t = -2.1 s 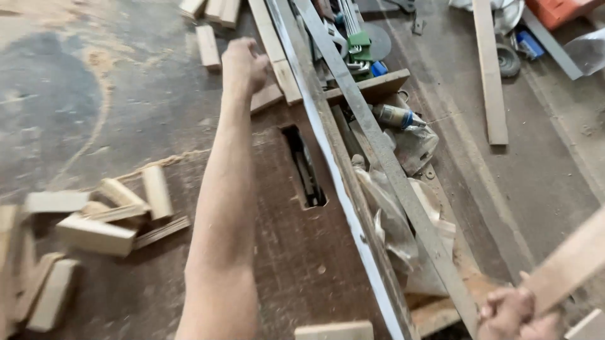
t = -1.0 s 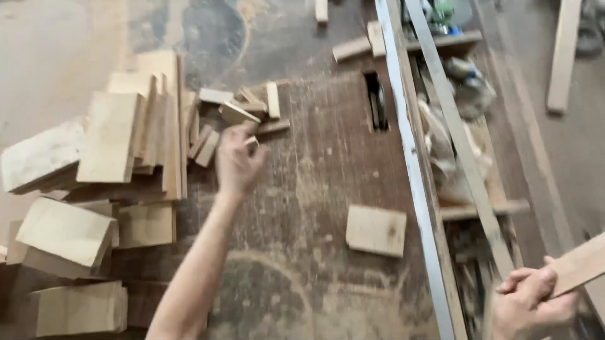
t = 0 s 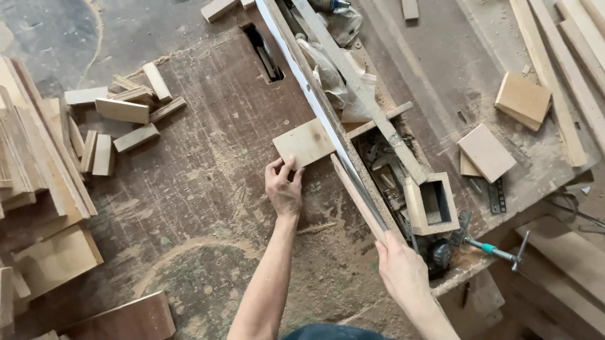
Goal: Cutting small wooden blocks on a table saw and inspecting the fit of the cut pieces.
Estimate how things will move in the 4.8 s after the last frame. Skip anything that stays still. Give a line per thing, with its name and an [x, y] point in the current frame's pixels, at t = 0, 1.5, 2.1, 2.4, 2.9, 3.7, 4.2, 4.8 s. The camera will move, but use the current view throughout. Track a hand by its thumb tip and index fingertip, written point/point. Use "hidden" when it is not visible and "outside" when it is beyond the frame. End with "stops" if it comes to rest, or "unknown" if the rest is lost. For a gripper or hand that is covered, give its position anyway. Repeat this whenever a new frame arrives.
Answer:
long wooden push stick: [361, 203] [297, 74] [289, 5] [353, 168] [331, 140] [297, 77] [270, 18] [347, 167]
pale plywood square: [303, 144] [253, 54] [301, 133] [303, 124] [288, 103] [263, 52] [295, 130] [307, 122]
left hand: [302, 168]/[291, 159] [254, 78]/[245, 68] [293, 150]/[288, 143] [296, 144]/[293, 138] [284, 121]/[281, 119] [260, 71]/[258, 68] [287, 143]/[286, 141] [305, 137]/[303, 135]
right hand: [378, 244]/[383, 248] [312, 108]/[321, 112] [309, 49]/[316, 50] [374, 207]/[380, 206] [348, 176]/[357, 179] [314, 113]/[322, 116] [293, 53]/[299, 53] [365, 203]/[373, 204]

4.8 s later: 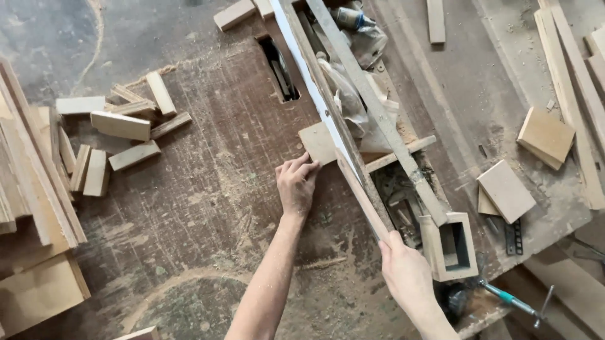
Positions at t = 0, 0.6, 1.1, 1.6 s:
long wooden push stick: [363, 200] [337, 144] [332, 133] [324, 114]
pale plywood square: [320, 144] [299, 95] [294, 88] [287, 71]
left hand: [319, 165]/[317, 162] [299, 118]/[297, 115] [288, 112]/[269, 74] [284, 93]/[265, 58]
right hand: [382, 243]/[389, 244] [352, 183]/[361, 187] [346, 175]/[356, 181] [342, 155]/[350, 161]

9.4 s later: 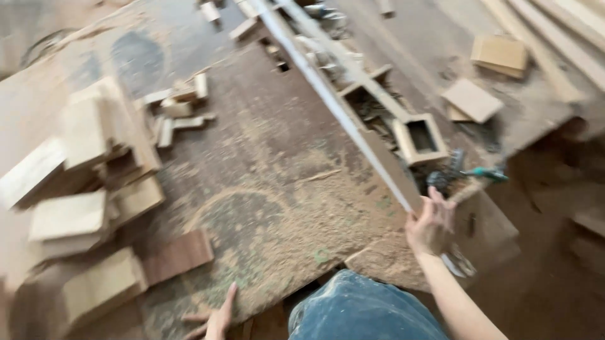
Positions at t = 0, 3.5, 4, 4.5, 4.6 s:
long wooden push stick: [392, 172] hidden [319, 215] stops
pinkish-brown square board: [472, 99] [472, 99] [453, 92] [273, 255] [272, 257]
narrow pale plywood blocks: hidden hidden [193, 247] [253, 265] [253, 256]
left hand: [241, 276]/[187, 310] [279, 110]/[274, 110] [203, 254]/[203, 248] [261, 272]/[245, 262] [261, 263]/[247, 253]
right hand: [413, 213]/[423, 199] [470, 110]/[496, 103] [415, 131]/[432, 98] [276, 277]/[271, 234] [274, 255]/[272, 232]

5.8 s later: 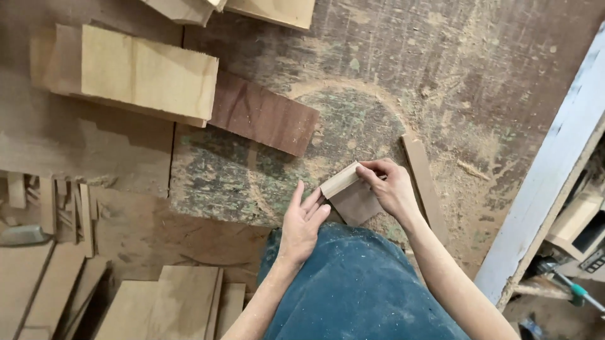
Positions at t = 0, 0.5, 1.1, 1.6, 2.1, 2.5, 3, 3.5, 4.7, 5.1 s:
left hand: [328, 208]/[299, 182] [330, 211]/[302, 184] [329, 209]/[301, 182] [331, 207]/[304, 179] [314, 200]/[310, 184] [316, 199]/[307, 181] [311, 199]/[307, 182] [325, 199]/[323, 187] [331, 205]/[306, 179] [334, 206]/[308, 179]

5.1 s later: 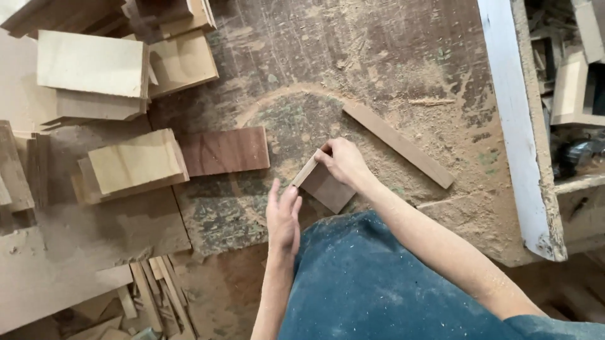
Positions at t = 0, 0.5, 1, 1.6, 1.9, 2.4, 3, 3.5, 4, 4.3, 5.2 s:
narrow pale plywood blocks: [306, 169] [306, 172] [307, 170] [307, 167] [308, 162] [307, 163] [316, 181] [350, 223] [358, 223] [356, 217] [362, 233]
left hand: [295, 187]/[276, 179] [305, 190]/[281, 188] [292, 184]/[273, 183] [298, 178]/[278, 180] [299, 172]/[273, 176] [295, 177]/[277, 181] [309, 193]/[300, 190] [342, 237]/[338, 234] [347, 242]/[341, 240] [349, 231]/[332, 217] [333, 246]/[342, 234]
right hand: [313, 154]/[320, 156] [315, 155]/[321, 155] [316, 157]/[321, 159] [318, 156]/[324, 155] [317, 155]/[324, 150] [316, 154]/[322, 153] [328, 175]/[332, 167] [367, 224]/[363, 209] [379, 223]/[371, 204] [372, 219]/[363, 197] [373, 231]/[370, 217]

